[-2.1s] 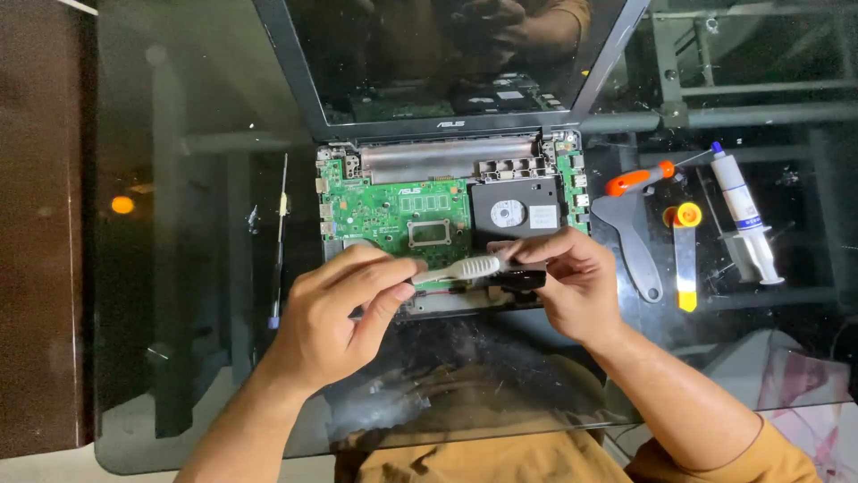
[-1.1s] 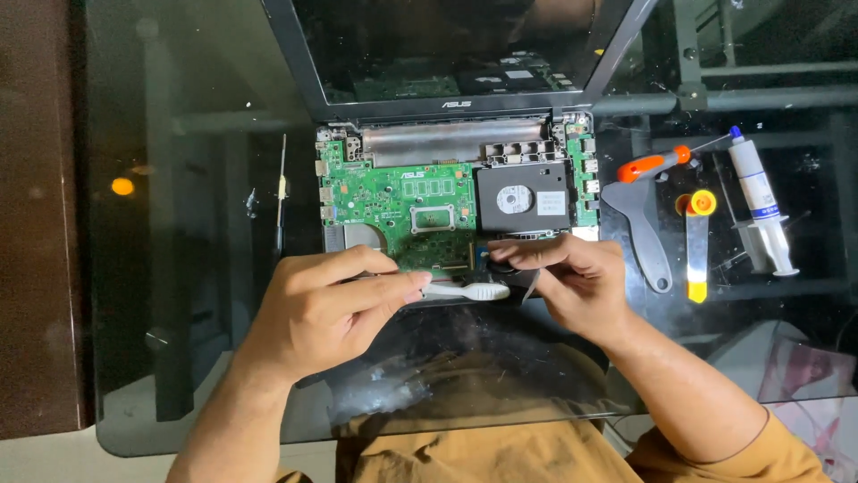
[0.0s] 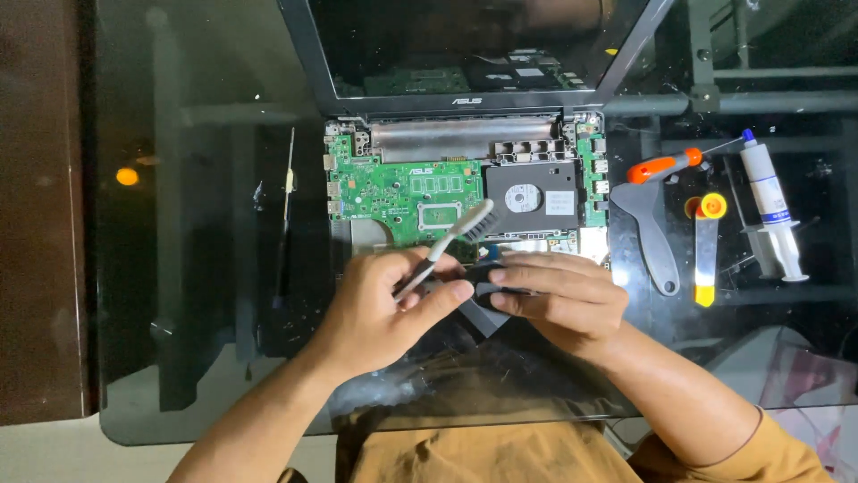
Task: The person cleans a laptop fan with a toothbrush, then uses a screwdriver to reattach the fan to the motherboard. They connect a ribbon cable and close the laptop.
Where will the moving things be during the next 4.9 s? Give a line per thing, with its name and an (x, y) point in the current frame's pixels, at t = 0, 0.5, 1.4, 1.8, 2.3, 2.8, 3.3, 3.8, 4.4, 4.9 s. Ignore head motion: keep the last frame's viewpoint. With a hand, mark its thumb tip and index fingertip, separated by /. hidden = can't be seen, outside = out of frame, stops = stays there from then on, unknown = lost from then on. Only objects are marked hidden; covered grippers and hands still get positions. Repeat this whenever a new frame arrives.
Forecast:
white toothbrush: (437, 251) (440, 234) (456, 259) (430, 246) (466, 258) (452, 260) (443, 256) (422, 233) (477, 258) (479, 264)
laptop cooling fan: (483, 293) (502, 248) (500, 262) (515, 261) (501, 267) (502, 265) (507, 263) (526, 240) (504, 254) (505, 260)
left hand: (460, 289)/(456, 277) (426, 242)/(445, 237) (440, 259)/(442, 256) (414, 245)/(414, 248) (446, 256)/(451, 253) (434, 257)/(437, 257) (426, 254)/(429, 259) (403, 238)/(410, 234) (456, 263)/(463, 254) (462, 262)/(466, 257)
right hand: (492, 296)/(499, 302) (506, 259)/(510, 241) (504, 273)/(500, 263) (503, 286)/(500, 281) (511, 281)/(510, 263) (503, 281)/(501, 267) (510, 279)/(507, 265) (528, 245)/(528, 235) (498, 262)/(507, 247) (493, 279)/(505, 258)

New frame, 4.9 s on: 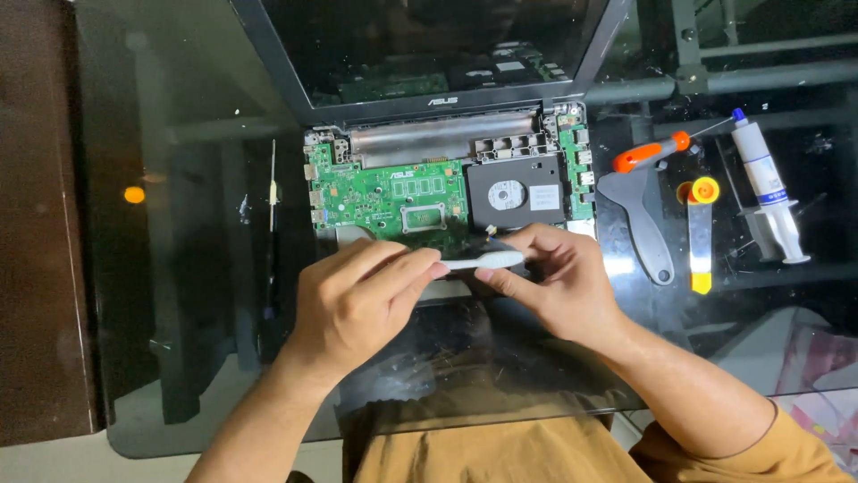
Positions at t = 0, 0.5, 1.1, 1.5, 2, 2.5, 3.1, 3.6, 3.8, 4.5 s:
white toothbrush: (456, 264) (420, 245) (446, 249) (448, 248) (435, 250) (427, 247) (462, 262) (439, 257) (440, 252) (403, 234)
laptop cooling fan: (488, 258) (507, 241) (503, 221) (488, 241) (502, 232) (506, 230) (482, 247) (506, 223) (493, 218) (494, 236)
left hand: (438, 263)/(443, 258) (397, 248)/(404, 244) (425, 255)/(428, 247) (427, 254)/(430, 245) (417, 253)/(421, 247) (405, 252)/(411, 243) (441, 262)/(445, 256) (419, 261)/(425, 253) (418, 259)/(424, 250) (381, 242)/(386, 238)
right hand: (477, 277)/(488, 256) (493, 248)/(503, 227) (515, 231)/(513, 203) (499, 254)/(493, 226) (516, 247)/(522, 193) (507, 246)/(536, 192) (476, 268)/(509, 217) (518, 225)/(516, 214) (515, 230)/(513, 209) (506, 252)/(542, 214)

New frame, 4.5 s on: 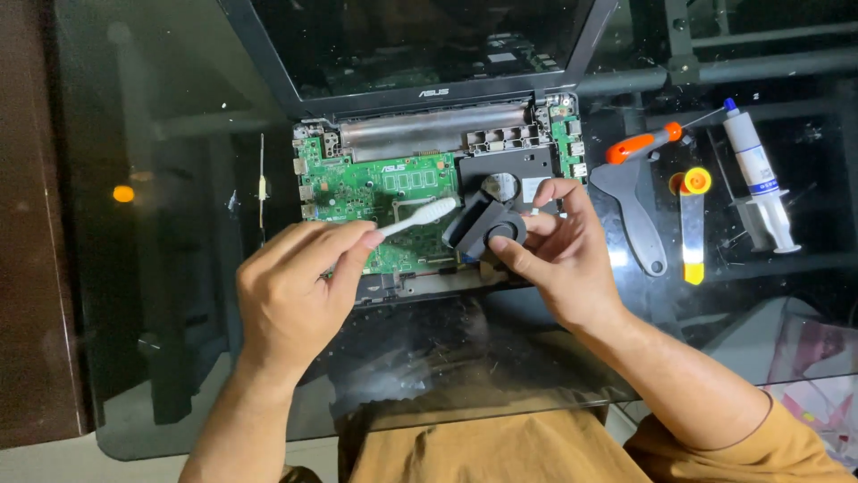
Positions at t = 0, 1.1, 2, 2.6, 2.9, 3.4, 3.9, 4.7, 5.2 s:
white toothbrush: (395, 227) (409, 240) (406, 236) (385, 230) (508, 365) (487, 362) (462, 353) stops
laptop cooling fan: (488, 229) (503, 211) (508, 204) (528, 202) (548, 174) (495, 200) (392, 250) (311, 233) (299, 222)
left hand: (374, 235)/(378, 232) (388, 247)/(392, 241) (384, 243)/(387, 237) (370, 237)/(371, 229) (442, 349)/(481, 354) (461, 370)/(463, 356) (341, 262)/(362, 219) (301, 227)/(302, 201) (285, 214)/(288, 193)
right hand: (500, 245)/(536, 206) (509, 232)/(548, 195) (515, 226)/(552, 184) (531, 220)/(564, 168) (549, 195)/(579, 153) (521, 217)/(549, 149) (416, 263)/(461, 209) (405, 291)/(399, 248) (359, 334)/(352, 265)

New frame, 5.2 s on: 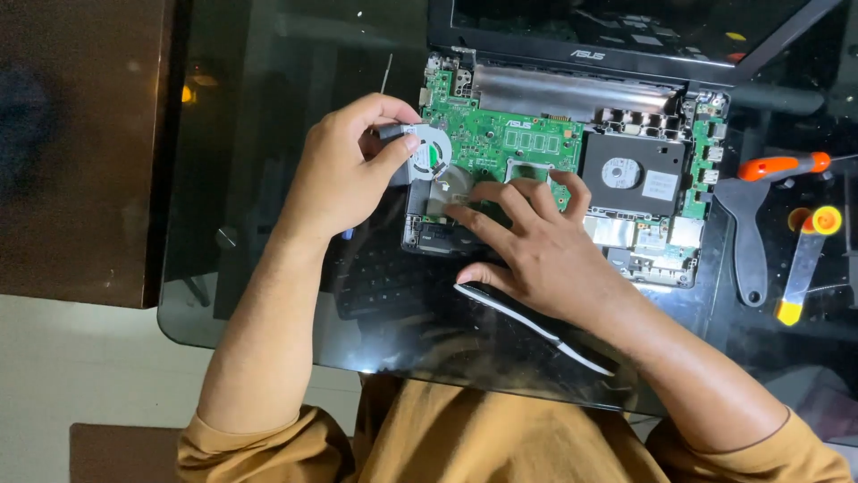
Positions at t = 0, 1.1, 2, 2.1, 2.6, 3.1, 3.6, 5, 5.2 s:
laptop cooling fan: (420, 152) (446, 188) (445, 193) (444, 194) (446, 193) (441, 190) (439, 190) (449, 182) (449, 182)
thin black screwdriver with yellow tape: (385, 81) (385, 81) (385, 81) (385, 81) (385, 81) (385, 81) (340, 153) (563, 221) (570, 233)
left hand: (410, 139)/(417, 118) (444, 172)/(448, 151) (444, 183)/(446, 158) (444, 183)/(446, 162) (447, 194)/(445, 184) (376, 147)/(345, 156) (359, 168)/(340, 173) (480, 206)/(503, 226) (496, 217)/(508, 237)
right hand: (452, 279)/(457, 209) (494, 240)/(504, 199) (474, 256)/(473, 192) (472, 258)/(470, 192) (468, 259)/(468, 190) (448, 273)/(439, 196) (454, 275)/(446, 197) (577, 265)/(553, 252) (573, 270)/(559, 267)

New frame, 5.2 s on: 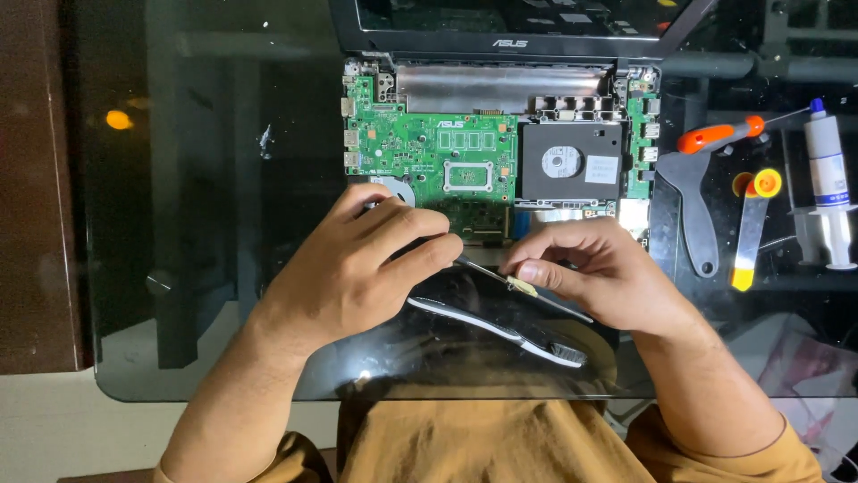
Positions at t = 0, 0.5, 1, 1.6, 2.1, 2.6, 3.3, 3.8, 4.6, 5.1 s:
thin black screwdriver with yellow tape: (475, 266) (476, 267) (458, 220) (461, 221) (460, 222) (469, 213) (278, 185) (324, 171) (287, 179) (284, 247)
left hand: (429, 233)/(444, 252) (440, 247)/(441, 250) (410, 222)/(419, 219) (416, 226)/(424, 220) (419, 236)/(427, 222) (425, 222)/(430, 216) (238, 171)/(239, 184) (247, 133)/(297, 165) (236, 134)/(246, 184) (212, 211)/(235, 256)
right hand: (519, 273)/(507, 271) (548, 239)/(542, 242) (609, 194)/(607, 192) (592, 199)/(595, 191) (589, 200)/(589, 195) (605, 211)/(599, 197) (426, 329)/(424, 226) (415, 335)/(403, 216) (394, 320)/(383, 216) (393, 315)/(381, 212)

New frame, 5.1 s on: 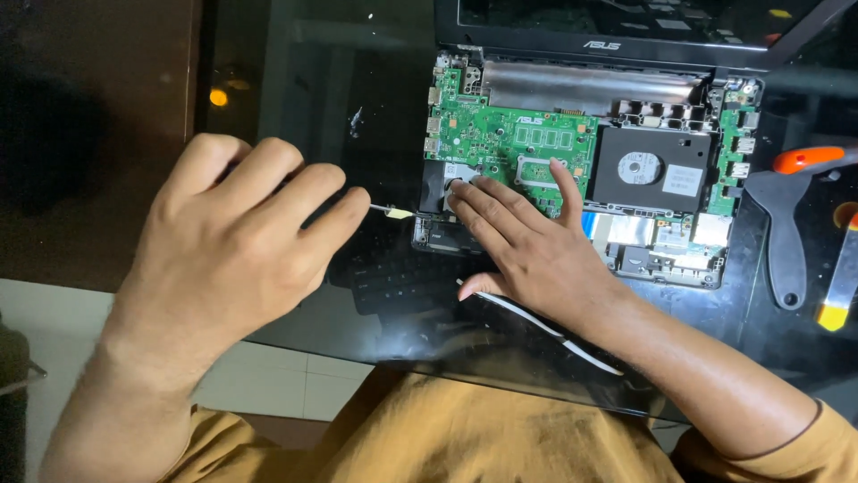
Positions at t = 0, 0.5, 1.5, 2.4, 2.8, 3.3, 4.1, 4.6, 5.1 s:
thin black screwdriver with yellow tape: (373, 207) (384, 206) (444, 218) hidden hidden hidden hidden (411, 204) (432, 101)
left hand: (320, 166)/(331, 209) (332, 172)/(344, 207) (408, 214)/(383, 257) (380, 171)/(380, 231) (410, 203)/(408, 246) (413, 210)/(412, 228) (379, 206)/(378, 229) (372, 194)/(317, 240) (395, 116)/(371, 134)
right hand: (449, 292)/(452, 195) (450, 293)/(452, 197) (454, 298)/(456, 199) (455, 297)/(460, 203) (454, 298)/(461, 202) (453, 297)/(460, 202) (451, 290)/(477, 195) (453, 287)/(470, 192) (448, 271)/(479, 193)

